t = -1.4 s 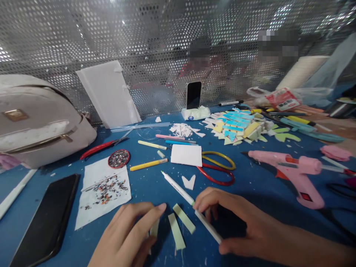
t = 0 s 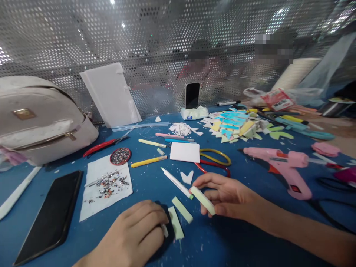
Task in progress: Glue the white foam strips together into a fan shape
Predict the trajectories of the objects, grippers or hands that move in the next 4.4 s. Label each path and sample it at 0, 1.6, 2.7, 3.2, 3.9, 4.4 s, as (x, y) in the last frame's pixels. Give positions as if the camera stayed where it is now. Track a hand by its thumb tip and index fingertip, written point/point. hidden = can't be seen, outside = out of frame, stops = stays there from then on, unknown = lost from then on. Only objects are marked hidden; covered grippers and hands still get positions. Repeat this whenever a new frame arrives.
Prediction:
foam strip: (165, 230) (153, 228) stops
foam strip: (202, 200) (162, 230) (163, 227) stops
foam strip: (176, 222) (176, 222) (180, 223) (177, 227) (176, 207) (173, 216)
left hand: (160, 231)/(167, 237) (142, 229)/(150, 208) (143, 232)/(150, 205) (145, 233)/(150, 204) (149, 230)/(152, 204) (149, 232)/(152, 205)
right hand: (213, 210)/(194, 187) (160, 220)/(158, 218) (184, 236)/(170, 228) (180, 259)/(173, 219) (173, 215)/(167, 205) (173, 246)/(165, 210)

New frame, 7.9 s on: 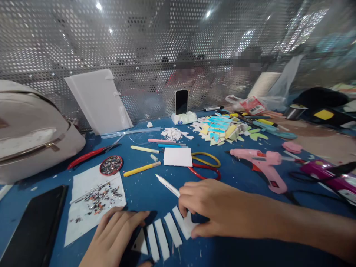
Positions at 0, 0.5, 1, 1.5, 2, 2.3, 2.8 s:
white marker: (170, 187) (169, 186) (168, 186) (173, 173) (172, 165) stops
V-shaped foam piece: (190, 222) (189, 211) stops
right hand: (194, 234)/(189, 218) (188, 220)/(184, 202) (181, 186)/(183, 185) (187, 171)/(188, 172) (187, 168)/(186, 169) (186, 169)/(188, 172) (185, 171)/(188, 174)

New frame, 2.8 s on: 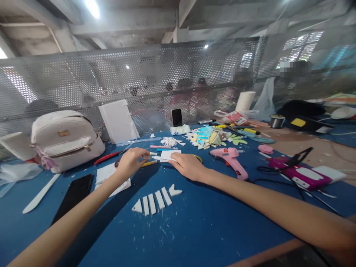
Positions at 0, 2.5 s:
left hand: (150, 158)/(149, 155) (134, 217)/(152, 205)
right hand: (170, 161)/(174, 165) (165, 205)/(163, 205)

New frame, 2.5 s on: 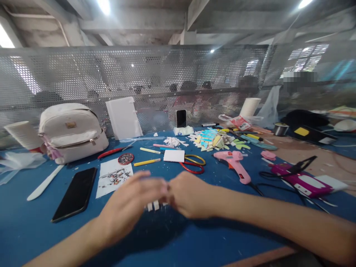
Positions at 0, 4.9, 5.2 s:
left hand: (143, 210)/(161, 200) (137, 189)/(152, 188) (139, 185)/(151, 182)

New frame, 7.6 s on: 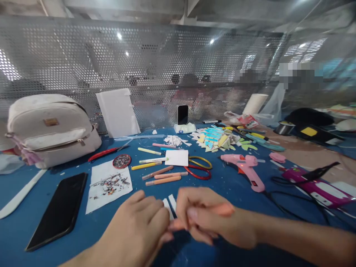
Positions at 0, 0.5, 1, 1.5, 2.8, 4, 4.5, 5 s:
coral orange marker: (203, 216) (206, 181) (199, 177) (199, 178) (207, 181) (212, 181) (219, 205) (221, 207)
left hand: (174, 228)/(162, 232) (186, 236)/(172, 233) (183, 219)/(176, 224) (181, 222)/(172, 228) unknown
right hand: (184, 207)/(189, 222) (182, 181)/(190, 189) (181, 185)/(194, 193) (186, 200)/(184, 188) (189, 198)/(198, 193) (202, 200)/(200, 206) (203, 225)/(184, 207) (204, 214)/(186, 225)

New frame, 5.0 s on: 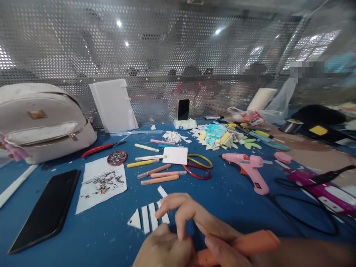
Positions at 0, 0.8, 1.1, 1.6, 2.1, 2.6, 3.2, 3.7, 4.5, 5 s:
coral orange marker: (234, 248) (171, 239) (148, 158) (142, 151) stops
pale pink marker: (167, 174) (167, 174) (167, 174) (167, 174) (164, 172) (173, 191) (159, 186) (181, 187) (212, 189) (213, 194)
right hand: (203, 231)/(181, 240) (175, 243)/(183, 242) (170, 156)/(163, 149) (177, 170)/(174, 172) (174, 168)/(172, 171) (173, 197)/(171, 191) (154, 196)/(169, 212) unknown

